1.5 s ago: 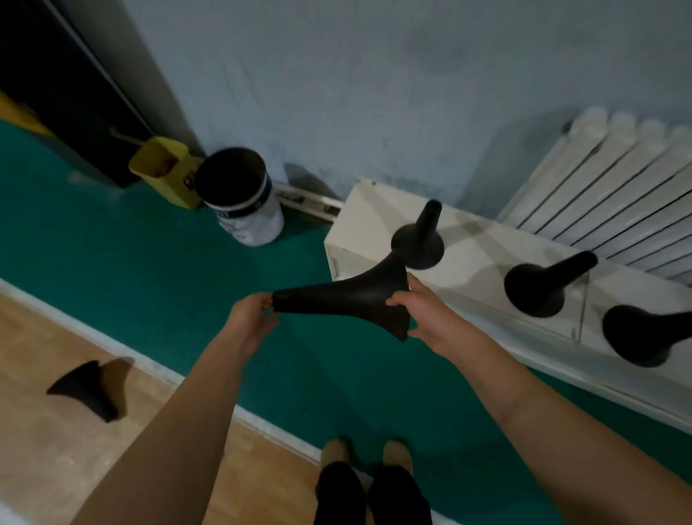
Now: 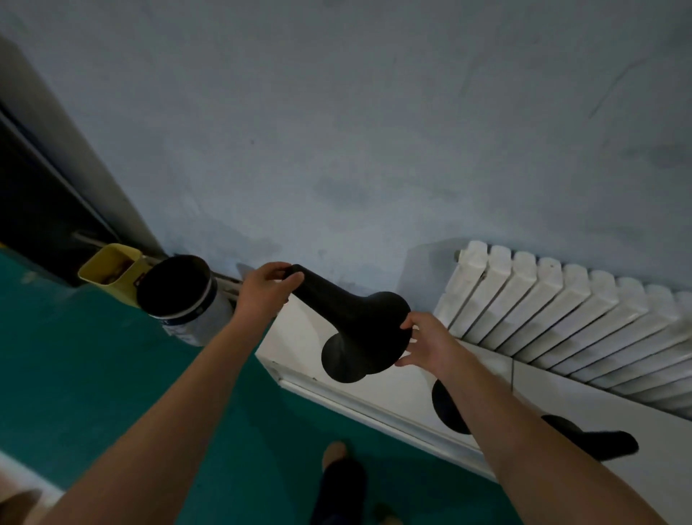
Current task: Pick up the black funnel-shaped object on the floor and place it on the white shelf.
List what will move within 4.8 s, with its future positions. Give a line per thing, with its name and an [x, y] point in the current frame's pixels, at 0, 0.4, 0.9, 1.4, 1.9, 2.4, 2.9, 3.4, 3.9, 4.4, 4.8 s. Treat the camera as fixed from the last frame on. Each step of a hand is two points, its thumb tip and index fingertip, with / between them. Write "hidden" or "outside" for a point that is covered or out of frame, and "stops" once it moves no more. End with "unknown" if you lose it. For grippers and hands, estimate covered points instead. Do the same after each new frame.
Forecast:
black funnel-shaped cone: [355, 319] [348, 309] [352, 341] [347, 358] stops
left hand: [298, 273]/[291, 267] [316, 253]/[309, 245] [341, 294]/[340, 282] [336, 314]/[338, 312] [249, 296]/[257, 288] outside/[12, 462] outside outside outside outside outside
right hand: [400, 331]/[397, 319] [374, 310]/[371, 310] [375, 326]/[376, 330] [372, 312]/[366, 317] [312, 242]/[305, 247] [52, 365]/[45, 379] outside outside outside outside outside

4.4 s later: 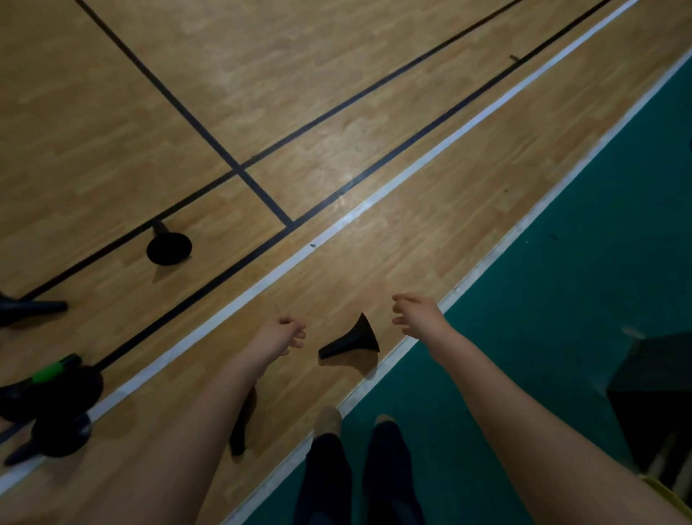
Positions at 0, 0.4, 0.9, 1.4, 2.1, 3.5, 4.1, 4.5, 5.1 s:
black funnel-shaped cone: [353, 339] [353, 339] [350, 341] [350, 334] [355, 266] outside hidden hidden hidden
left hand: [299, 317]/[307, 324] [313, 330]/[317, 331] [323, 355]/[320, 355] [317, 340]/[315, 344] [289, 267]/[285, 268] unknown
right hand: [397, 301]/[390, 296] [375, 319]/[381, 311] [363, 339]/[370, 326] [364, 333]/[366, 317] [392, 270]/[387, 243] outside unknown

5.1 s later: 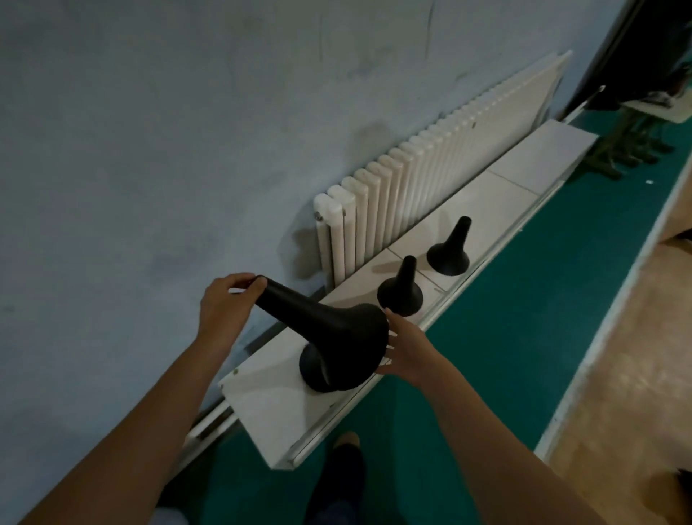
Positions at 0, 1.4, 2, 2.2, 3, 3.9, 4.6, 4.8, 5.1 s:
black funnel-shaped cone: [330, 333] [328, 357] stops
left hand: [264, 275]/[259, 273] [338, 281]/[331, 283] [404, 236]/[405, 237] [433, 237]/[439, 238] outside outside outside outside outside
right hand: [382, 312]/[370, 321] [369, 278]/[366, 285] [478, 231]/[465, 230] [507, 256]/[489, 253] outside unknown

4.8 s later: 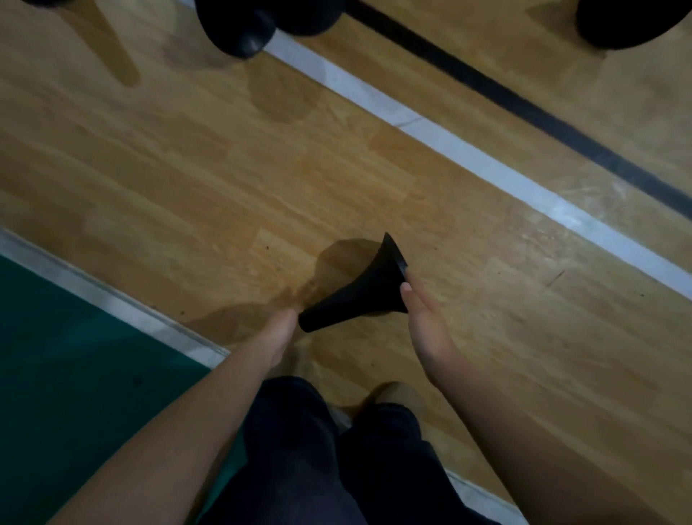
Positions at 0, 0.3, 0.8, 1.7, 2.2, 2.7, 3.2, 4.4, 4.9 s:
black funnel-shaped cone: [363, 290] [366, 280] [466, 63] hidden hidden hidden hidden hidden hidden
left hand: [296, 309]/[296, 316] [289, 287]/[285, 302] [90, 91]/[157, 161] unknown
right hand: [408, 280]/[409, 268] [423, 258]/[414, 256] unknown

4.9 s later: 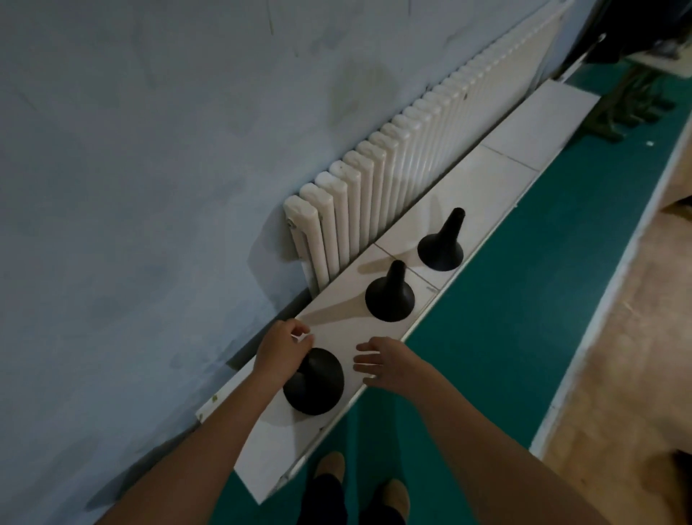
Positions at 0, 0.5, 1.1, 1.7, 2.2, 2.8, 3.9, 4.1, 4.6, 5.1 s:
left hand: [313, 334]/[309, 332] [414, 319]/[423, 326] [554, 471]/[561, 492] outside unknown
right hand: [363, 347]/[355, 352] [491, 370]/[483, 373] outside unknown

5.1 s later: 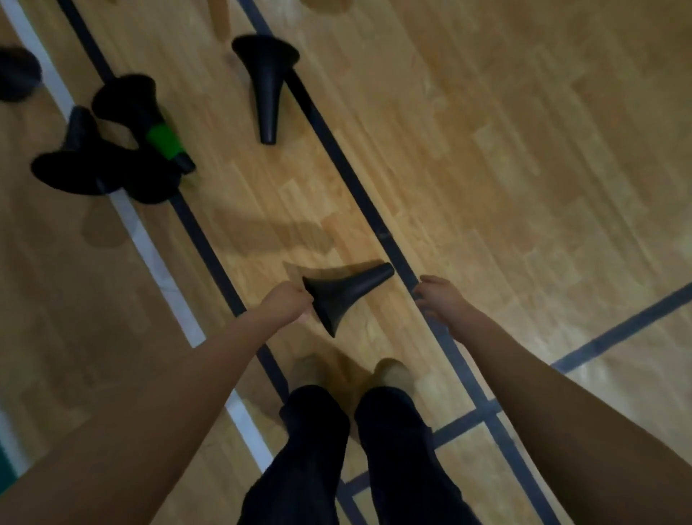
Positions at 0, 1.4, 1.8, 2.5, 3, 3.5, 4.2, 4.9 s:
black funnel-shaped cone: [342, 294] [132, 249] hidden hidden hidden hidden hidden outside
right hand: [411, 287]/[416, 276] [459, 123]/[452, 113] unknown

